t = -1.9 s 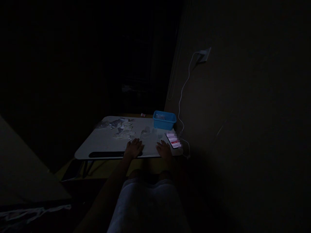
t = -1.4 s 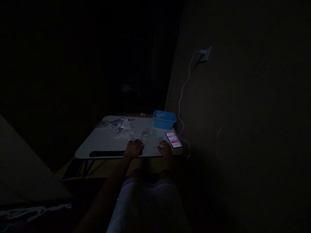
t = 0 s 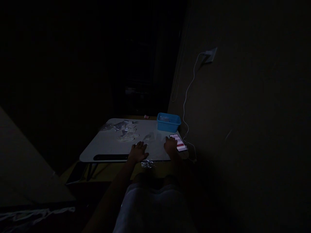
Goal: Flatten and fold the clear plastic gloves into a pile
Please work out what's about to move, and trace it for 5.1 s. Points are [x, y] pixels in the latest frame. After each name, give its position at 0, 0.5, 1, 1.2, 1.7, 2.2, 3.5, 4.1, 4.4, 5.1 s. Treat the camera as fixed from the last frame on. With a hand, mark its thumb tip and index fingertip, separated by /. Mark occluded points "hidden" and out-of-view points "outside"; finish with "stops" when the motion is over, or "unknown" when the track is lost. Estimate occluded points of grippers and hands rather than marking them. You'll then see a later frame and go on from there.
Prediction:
right hand: [167, 142]/[166, 138] [163, 147]/[162, 144] [164, 148]/[163, 144] [164, 148]/[164, 144] [165, 148]/[164, 144] [164, 147]/[164, 141] [162, 148]/[164, 142] [162, 148]/[164, 142] [162, 148]/[164, 142] [166, 148]/[166, 143]

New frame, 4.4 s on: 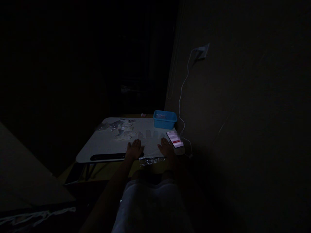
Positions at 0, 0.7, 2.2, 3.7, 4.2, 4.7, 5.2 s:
left hand: [143, 147]/[142, 143] [143, 146]/[142, 142] [141, 146]/[138, 142] [142, 148]/[142, 142] [142, 146]/[142, 143] [138, 145]/[136, 144] [137, 144]/[133, 136]

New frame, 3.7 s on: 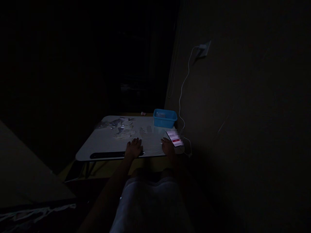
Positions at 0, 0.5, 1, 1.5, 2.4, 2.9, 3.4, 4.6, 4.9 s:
left hand: [141, 146]/[141, 140] [141, 145]/[141, 141] [138, 144]/[136, 143] [136, 143]/[133, 134] [139, 145]/[137, 134] [140, 135]/[138, 128] unknown
right hand: [163, 144]/[161, 139] [163, 144]/[161, 139] [163, 144]/[161, 139] [163, 144]/[161, 139] [158, 146]/[158, 140] [154, 143]/[154, 137] [139, 152]/[139, 146] [149, 148]/[144, 146] [151, 148]/[146, 146]

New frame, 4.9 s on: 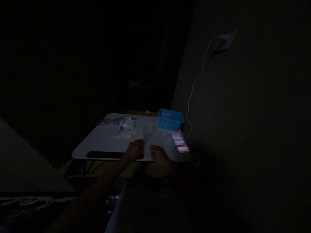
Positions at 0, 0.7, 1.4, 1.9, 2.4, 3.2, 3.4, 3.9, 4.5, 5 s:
left hand: [142, 147]/[144, 143] [146, 153]/[147, 144] [147, 157]/[147, 144] [147, 158]/[147, 144] [146, 159]/[147, 145] [147, 156]/[148, 145] [146, 151]/[148, 145] [152, 142]/[156, 138] [155, 144]/[156, 141] [156, 146]/[156, 141]
right hand: [152, 153]/[147, 151] [149, 142]/[149, 137] [150, 142]/[149, 136] [161, 136]/[161, 131] unknown

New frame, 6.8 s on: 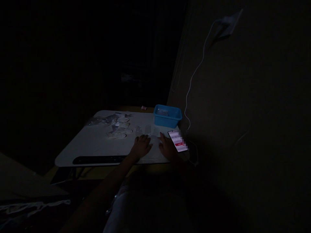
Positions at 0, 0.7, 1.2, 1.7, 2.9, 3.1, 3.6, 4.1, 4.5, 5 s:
clear plastic glove: [154, 142] [152, 143] [152, 143] [150, 142] [151, 149] [152, 149] [152, 152] [151, 149] [151, 146] [151, 143]
left hand: [151, 145]/[151, 139] [151, 143]/[150, 138] [153, 145]/[153, 138] [135, 134]/[136, 128] [143, 166]/[146, 152] [139, 158]/[144, 151] [141, 156]/[146, 154] [142, 147]/[146, 147] [141, 144]/[142, 148] [140, 143]/[141, 148]
right hand: [160, 144]/[159, 133] [155, 144]/[155, 138] [155, 144]/[156, 137] [159, 143]/[157, 136] [161, 153]/[155, 149] [162, 154]/[156, 150] [162, 153]/[157, 151] [161, 147]/[158, 149] [160, 142]/[160, 147] [161, 142]/[159, 144]

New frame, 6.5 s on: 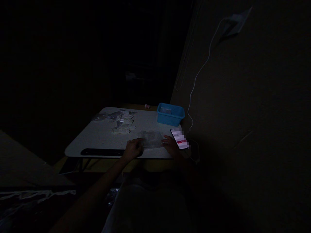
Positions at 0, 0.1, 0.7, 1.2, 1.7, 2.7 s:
left hand: [141, 145]/[143, 140] [140, 145]/[143, 141] [146, 145]/[147, 138] [149, 152]/[148, 141] stops
right hand: [162, 144]/[162, 137] [162, 143]/[162, 136] [162, 144]/[159, 136] [149, 152]/[148, 144] [166, 148]/[164, 142] [162, 143]/[162, 137]

